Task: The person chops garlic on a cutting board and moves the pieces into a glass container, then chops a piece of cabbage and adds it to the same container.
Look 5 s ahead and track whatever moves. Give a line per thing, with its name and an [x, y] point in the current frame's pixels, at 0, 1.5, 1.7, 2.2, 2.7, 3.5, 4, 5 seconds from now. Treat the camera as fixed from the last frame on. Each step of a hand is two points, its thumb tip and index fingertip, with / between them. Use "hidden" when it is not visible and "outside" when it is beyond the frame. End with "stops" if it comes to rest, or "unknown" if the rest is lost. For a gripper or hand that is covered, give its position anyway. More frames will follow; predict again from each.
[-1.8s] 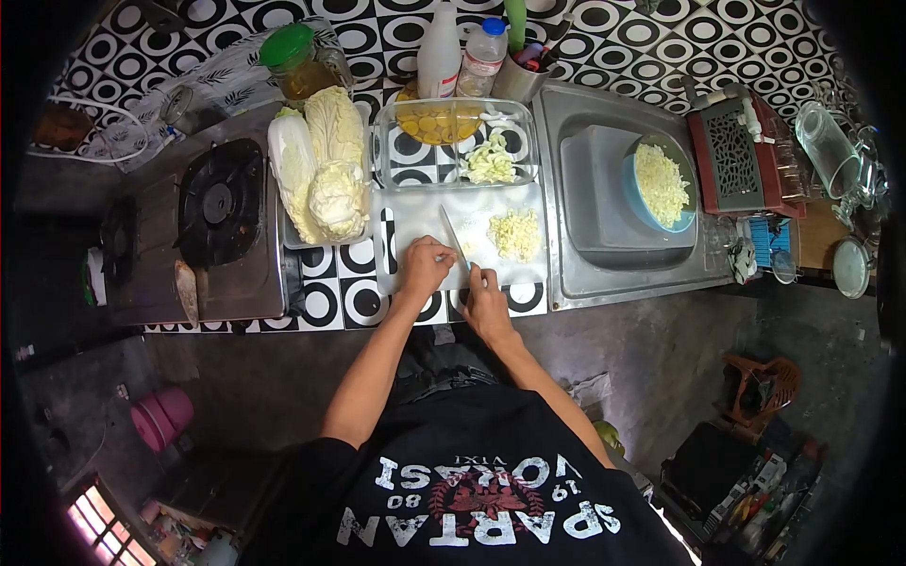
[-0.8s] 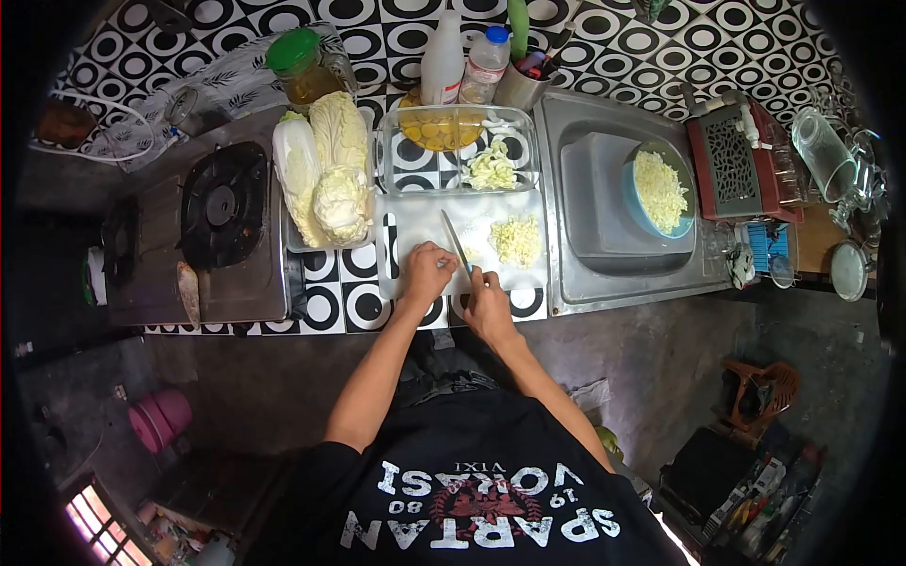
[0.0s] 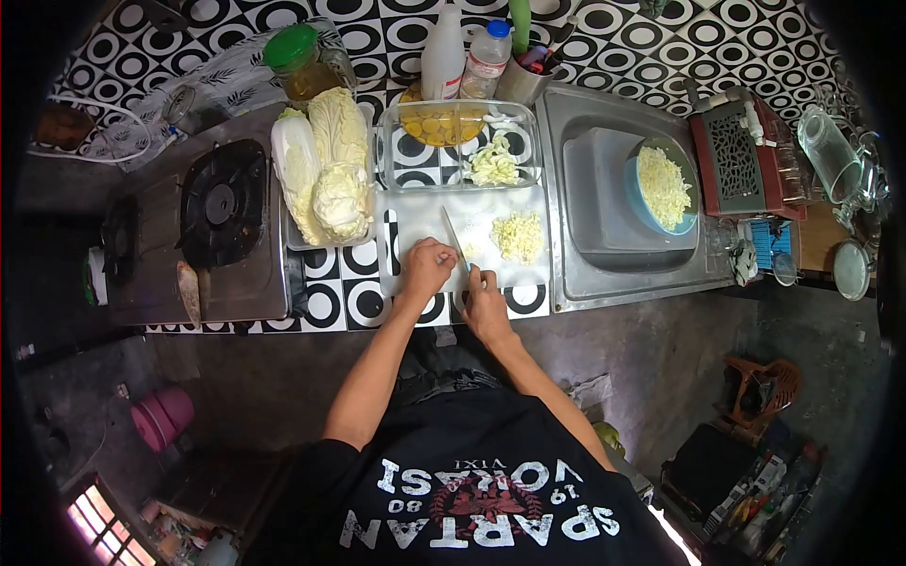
kitchen knife with blue handle: [459, 248] [455, 236] [459, 251] [456, 243] [455, 237] [446, 256] [511, 248] [510, 253]
small pale vegetable piece: [459, 258] [460, 258] [461, 258] [462, 259] [458, 260] [464, 253] [501, 240] hidden
left hand: [454, 257]/[453, 252] [452, 262]/[452, 256] [452, 260]/[452, 256] [452, 261]/[452, 256] [450, 264]/[452, 258] [421, 277]/[417, 258] [439, 274]/[437, 256] [524, 294]/[531, 258]
right hand: [466, 305]/[474, 265] [465, 290]/[470, 250] [474, 303]/[475, 268] [465, 296]/[470, 258] [463, 293]/[468, 252] [469, 304]/[463, 273] [517, 288]/[521, 263] [536, 291]/[533, 271]

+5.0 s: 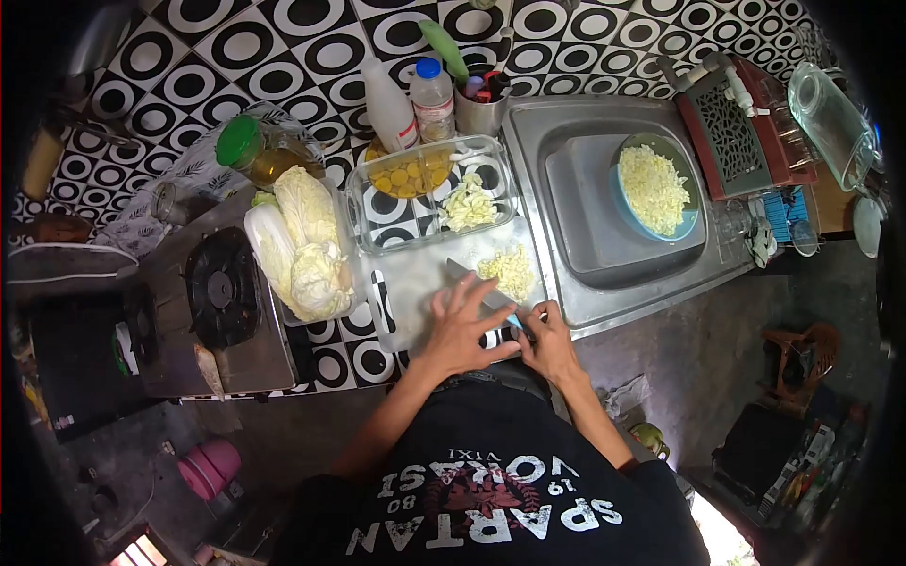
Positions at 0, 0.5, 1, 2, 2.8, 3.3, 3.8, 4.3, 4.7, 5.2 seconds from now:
kitchen knife with blue handle: [494, 299] [517, 309] [527, 303] [526, 300] [481, 320] [486, 319] [485, 326] [476, 317] [473, 317] [462, 303]
pale cabbage stem strip: hidden hidden hidden [403, 221] [420, 212] [441, 305] [451, 307] [458, 309] [458, 311] [457, 316]
left hand: [509, 343]/[511, 306] [487, 294]/[480, 272] [480, 217]/[476, 207] [409, 222]/[402, 212] [413, 217]/[415, 212] [433, 313]/[445, 302] [441, 315]/[450, 309] [454, 316]/[458, 309] stops
right hand: [526, 333]/[520, 314] [548, 346]/[549, 332] [552, 341]/[554, 330] [548, 337]/[552, 328] [505, 358]/[509, 347] [507, 354]/[512, 344] [498, 359]/[504, 350] [489, 355]/[495, 348] [492, 370]/[489, 328] [484, 356]/[477, 311]

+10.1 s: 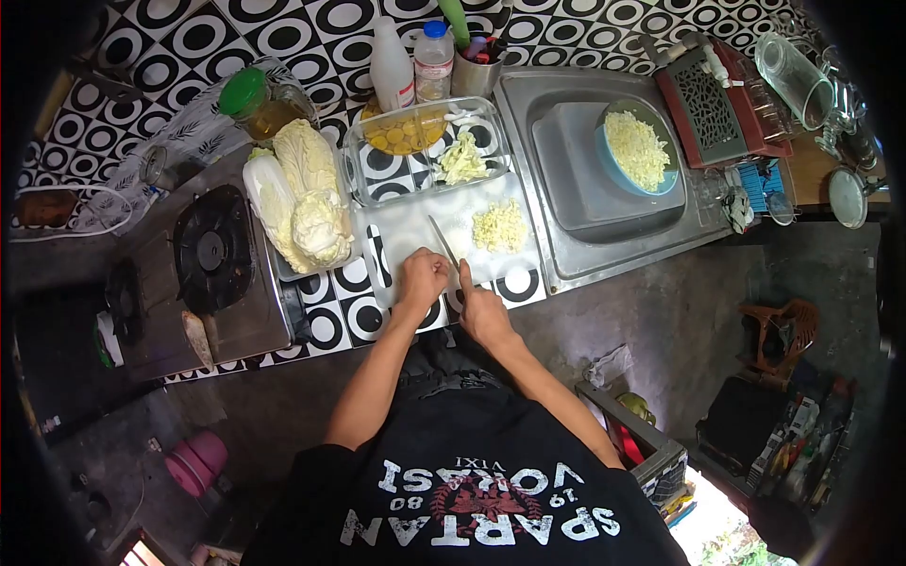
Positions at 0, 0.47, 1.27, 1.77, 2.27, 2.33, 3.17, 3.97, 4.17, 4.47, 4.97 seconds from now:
left hand: [441, 265]/[445, 261] [441, 268]/[445, 261] [440, 267]/[442, 262] [439, 265]/[440, 261] [438, 266]/[442, 265] [437, 266]/[442, 265] [435, 264]/[438, 263] [436, 268]/[438, 262] [424, 270]/[425, 261] [407, 284]/[404, 274] [432, 282]/[426, 271]
right hand: [465, 311]/[466, 259] [459, 290]/[457, 245] [456, 305]/[457, 252] [455, 301]/[457, 252] [461, 312]/[463, 263] [459, 307]/[462, 259] [451, 297]/[456, 250] [455, 300]/[454, 252] [467, 304]/[460, 260] [476, 300]/[461, 259] [491, 302]/[468, 270]

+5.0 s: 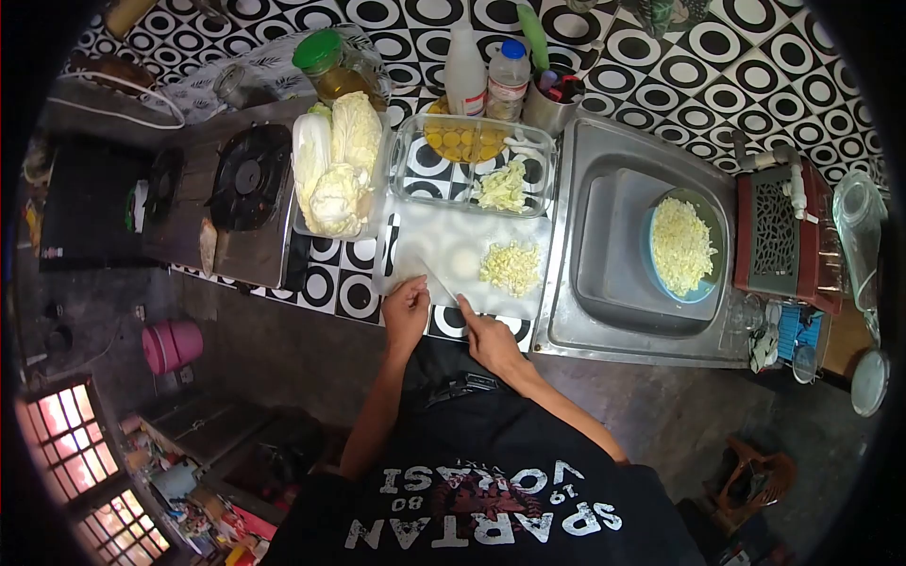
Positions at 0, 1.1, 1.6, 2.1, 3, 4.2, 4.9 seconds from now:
kitchen knife with blue handle: [446, 289] [505, 287] [532, 283] [548, 283] [528, 289] [516, 281] [479, 289]
pale cabbage stem strip: hidden hidden [499, 180] [466, 150] [442, 163] [447, 203] [459, 241]
left hand: [425, 290]/[424, 278] [463, 281]/[470, 273] [490, 195]/[495, 186] [471, 170]/[468, 166] [429, 168]/[429, 167] [442, 211]/[445, 202] [467, 273]/[470, 269]
right hand: [472, 333]/[462, 294] [489, 332]/[518, 310] [524, 322]/[552, 302] [540, 316]/[567, 294] [520, 329]/[556, 311] [508, 323]/[533, 301] [486, 330]/[489, 325]

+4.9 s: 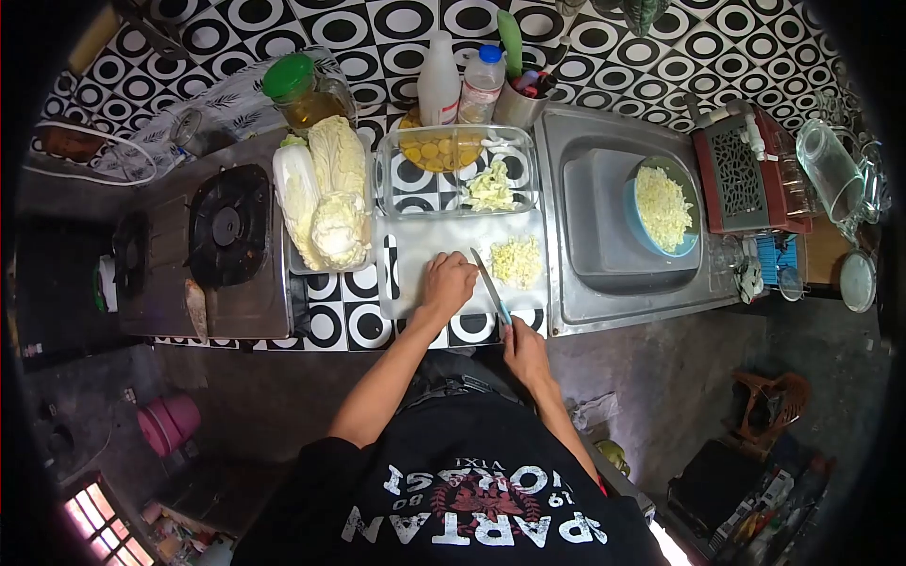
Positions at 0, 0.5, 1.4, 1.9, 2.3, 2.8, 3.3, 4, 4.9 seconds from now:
kitchen knife with blue handle: [491, 290] [486, 286] [484, 289] [475, 271] [473, 278] [473, 286] [469, 274] [465, 280] [456, 266]
pale cabbage stem strip: [461, 249] [471, 272] [462, 276] [460, 278] [457, 277] [452, 279] [452, 279] [454, 278] [447, 280]
left hand: [475, 277]/[477, 272] [470, 275]/[470, 272] [466, 276]/[467, 274] [464, 277]/[467, 274] [462, 280]/[464, 276] [456, 280]/[457, 274] [456, 279]/[458, 274] [455, 281]/[456, 277] [441, 285]/[443, 278]
right hand: [509, 326]/[508, 322] [498, 322]/[507, 326] [496, 330]/[506, 330] [488, 320]/[497, 312] [482, 320]/[492, 318] [480, 330]/[492, 328] [476, 321]/[490, 314] [468, 328]/[483, 321] [468, 310]/[477, 304]

